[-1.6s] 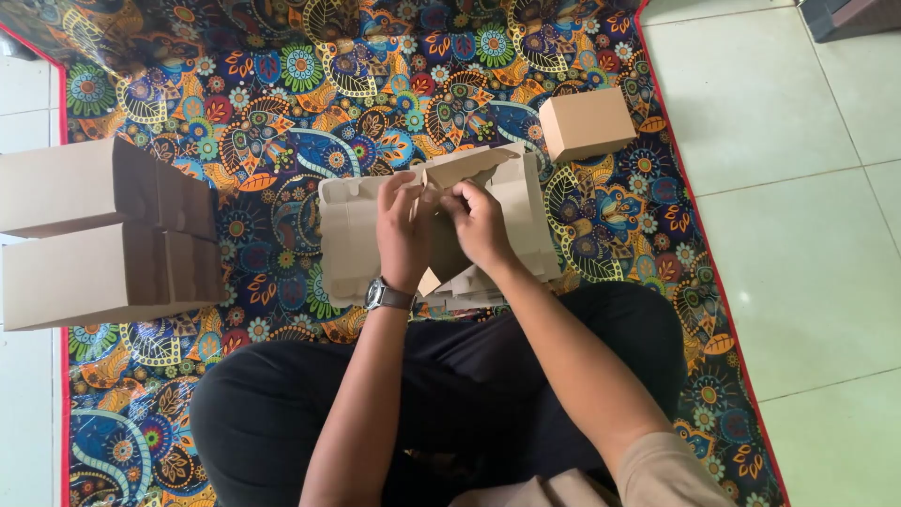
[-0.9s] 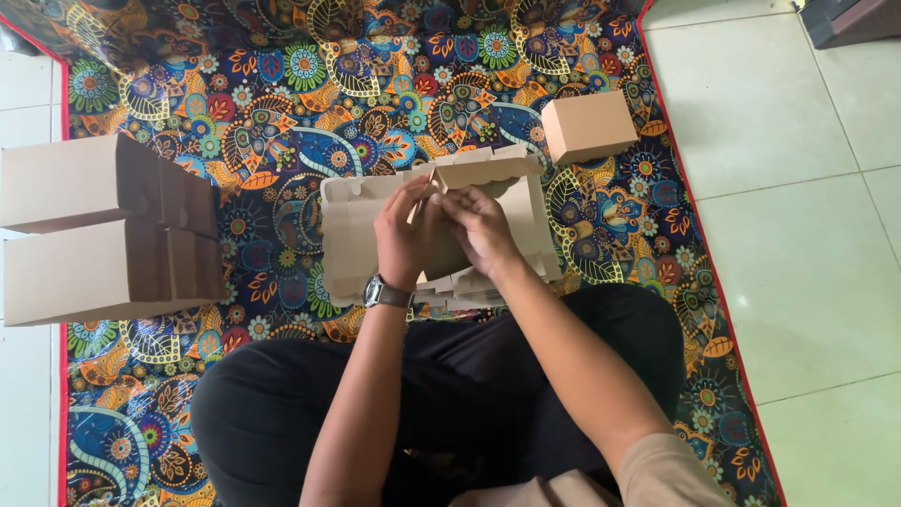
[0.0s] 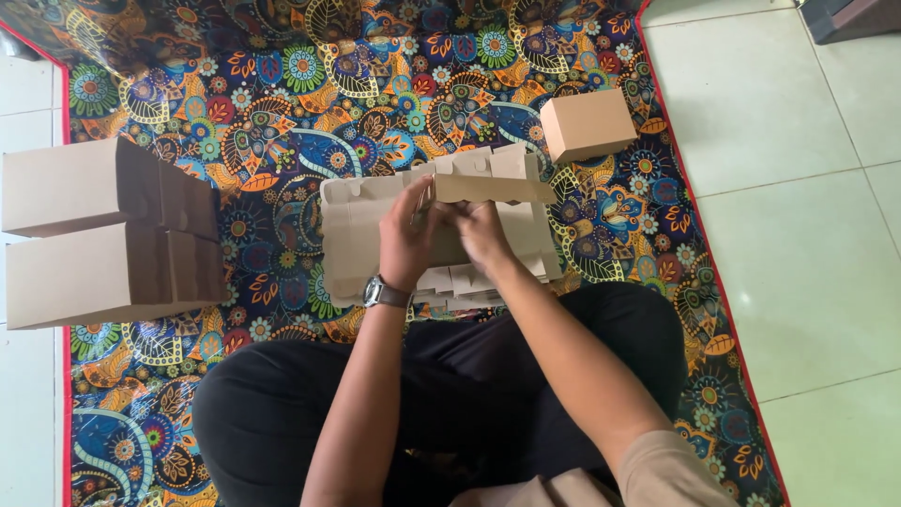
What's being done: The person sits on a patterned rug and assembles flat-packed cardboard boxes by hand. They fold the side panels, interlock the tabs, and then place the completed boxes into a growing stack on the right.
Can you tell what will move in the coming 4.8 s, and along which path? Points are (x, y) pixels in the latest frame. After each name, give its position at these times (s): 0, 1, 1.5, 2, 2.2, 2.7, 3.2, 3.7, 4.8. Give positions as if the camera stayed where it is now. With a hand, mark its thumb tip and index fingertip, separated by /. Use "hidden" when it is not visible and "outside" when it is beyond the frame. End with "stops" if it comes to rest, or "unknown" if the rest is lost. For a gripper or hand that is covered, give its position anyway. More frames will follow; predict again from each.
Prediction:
small brown cardboard box with scalloped lid: (462, 217) (435, 223) (423, 221) (398, 220) (395, 214) (388, 208) stops
left hand: (437, 207)/(429, 180) (385, 200)/(379, 185) (384, 201)/(359, 178) (443, 207)/(409, 214) (433, 209)/(404, 199) (419, 202)/(402, 200) (421, 205)/(415, 203) stops
right hand: (435, 202)/(433, 197) (437, 243)/(435, 231) (474, 196)/(473, 186) (451, 203)/(448, 188) (456, 199)/(451, 189) (437, 204)/(439, 203) stops

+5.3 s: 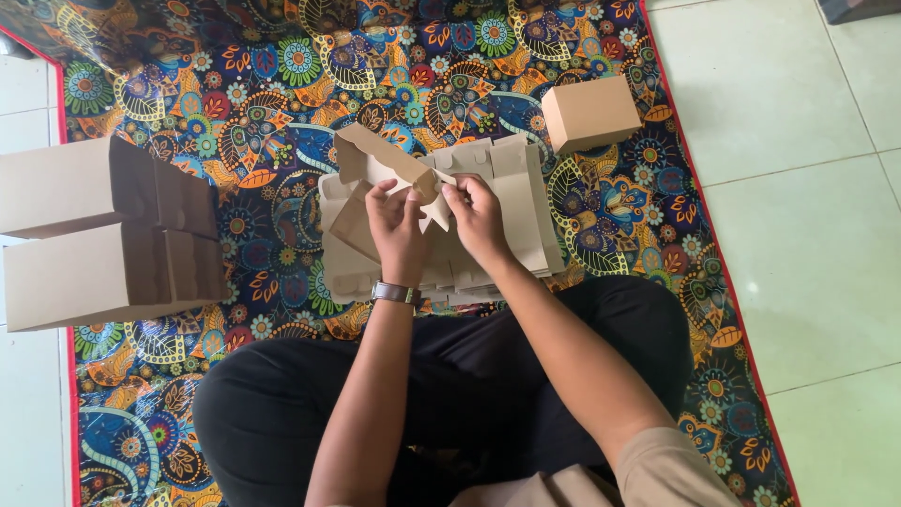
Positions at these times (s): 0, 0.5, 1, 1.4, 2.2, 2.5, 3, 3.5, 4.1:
left hand: (412, 192)/(393, 182) (410, 194)/(398, 183) (405, 193)/(413, 182) (419, 201)/(409, 189) (416, 201)/(417, 199) stops
right hand: (446, 188)/(446, 197) (445, 190)/(442, 200) (431, 196)/(443, 194) stops

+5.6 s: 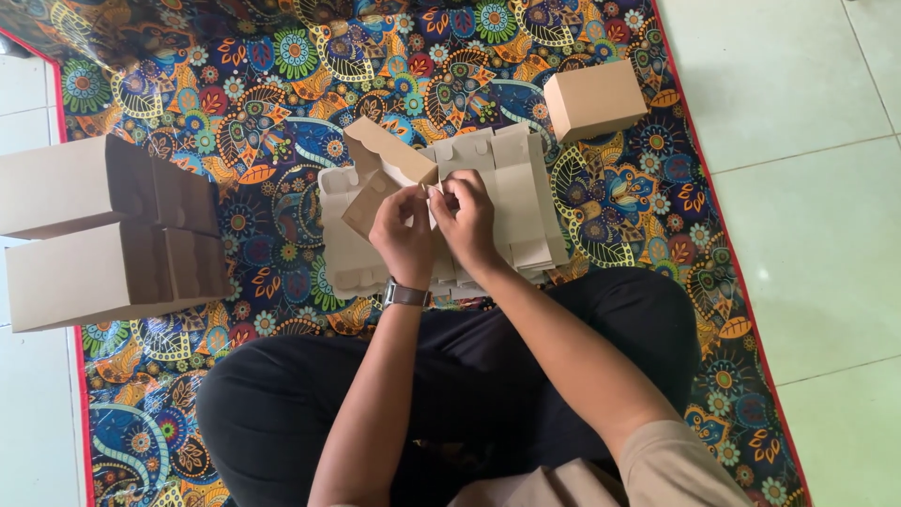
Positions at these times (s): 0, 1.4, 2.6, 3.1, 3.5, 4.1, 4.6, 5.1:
small brown cardboard box with scalloped lid: (391, 186) (399, 186) (409, 206) (411, 226) (411, 223) (405, 213) (418, 226) (423, 222)
left hand: (420, 194)/(417, 190) (421, 190)/(420, 188) (379, 215)/(343, 174) (359, 228)/(361, 202) (350, 256)/(362, 220) (353, 220)/(355, 199) (363, 223)/(365, 203) (367, 235)/(376, 202)
right hand: (432, 189)/(441, 198) (431, 196)/(437, 195) (465, 192)/(458, 152) (471, 209)/(439, 178) (473, 240)/(449, 212) (451, 204)/(455, 175) (469, 195)/(463, 191) (472, 208)/(458, 196)

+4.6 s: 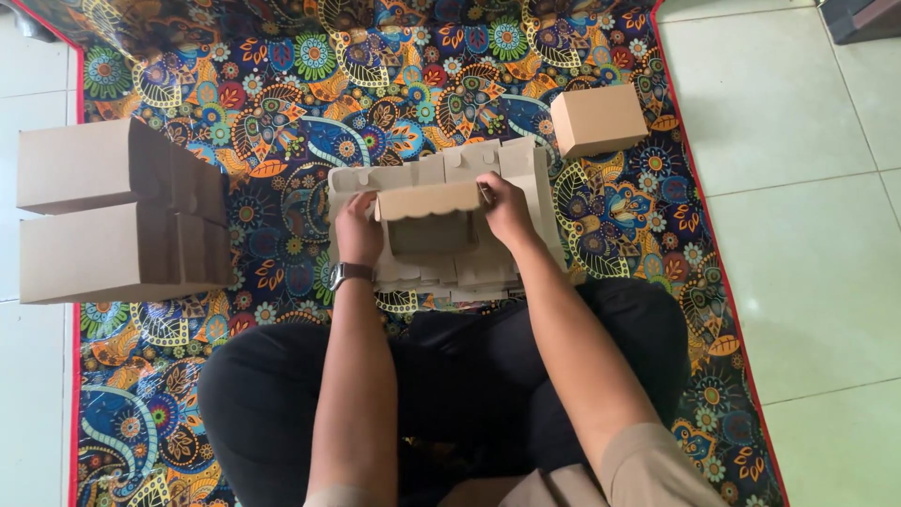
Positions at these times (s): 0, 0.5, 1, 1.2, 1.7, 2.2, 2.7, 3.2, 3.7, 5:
left hand: (376, 213)/(380, 193) (379, 225)/(390, 194) (411, 216)/(390, 204) (408, 208)/(386, 204) (384, 190)/(385, 213) (400, 214)/(377, 212) (393, 214)/(376, 216) (404, 205)/(401, 227) (399, 202)/(388, 228) (397, 212)/(388, 233)
right hand: (481, 191)/(476, 187) (481, 206)/(469, 194) (456, 210)/(472, 199) (455, 208)/(475, 195) (464, 196)/(481, 191) (465, 201)/(480, 193) (453, 213)/(474, 199) stops

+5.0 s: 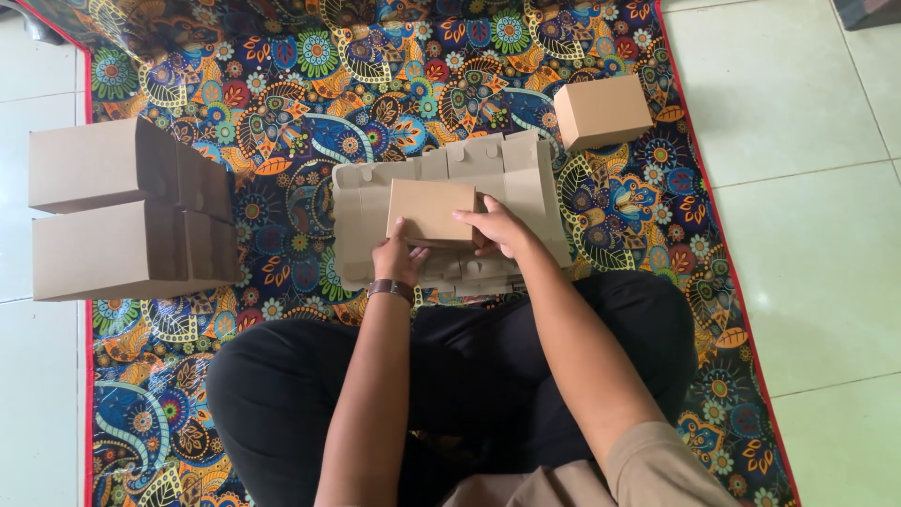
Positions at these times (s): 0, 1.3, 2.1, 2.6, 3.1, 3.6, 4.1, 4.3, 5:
small brown cardboard box with scalloped lid: (431, 213) (416, 201) (422, 195) (613, 106) (620, 154) (610, 162) (613, 171) (613, 172) (611, 161)
left hand: (397, 213)/(390, 235) (415, 213)/(381, 220) (419, 212)/(389, 209) (483, 280)/(469, 240) (482, 262)/(469, 228) (483, 258)/(470, 227) (482, 256)/(469, 228) (481, 257)/(469, 228) (469, 282)/(467, 238)
right hand: (454, 213)/(477, 198) (452, 213)/(474, 202) (444, 215)/(467, 204) (666, 99)/(670, 105) (688, 135)/(684, 154) (629, 160)/(656, 154) (645, 172)/(650, 168) (649, 169)/(660, 170) (654, 143)/(700, 141)

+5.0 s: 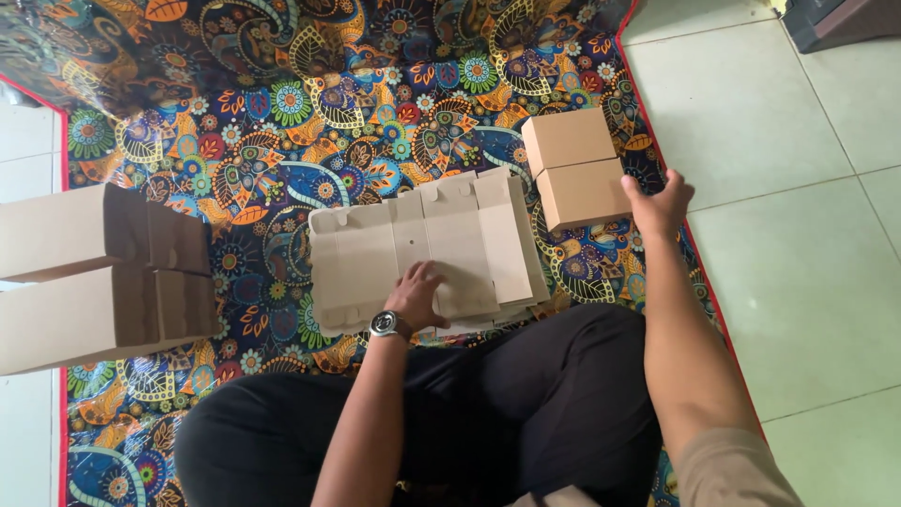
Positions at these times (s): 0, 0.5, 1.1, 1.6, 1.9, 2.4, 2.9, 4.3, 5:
flat die-cut cardboard box blank: (418, 253) (418, 253) (419, 258) (415, 259) (415, 257) (409, 253) (410, 257) (411, 255) (385, 242)
left hand: (449, 326)/(445, 281) (443, 309)/(449, 298) (448, 299)/(454, 292) (449, 298)/(449, 288) (444, 313)/(440, 273) (474, 329)/(457, 306) (466, 314)/(469, 284) (474, 317)/(464, 308) (490, 323)/(468, 298)
right hand: (623, 177)/(669, 173) (482, 317)/(478, 302) (475, 294)/(484, 298) (488, 288)/(475, 282) (479, 282)/(474, 282) (471, 264)/(477, 265) (469, 284)/(471, 284) (502, 260)/(509, 260) (517, 239)/(516, 246)

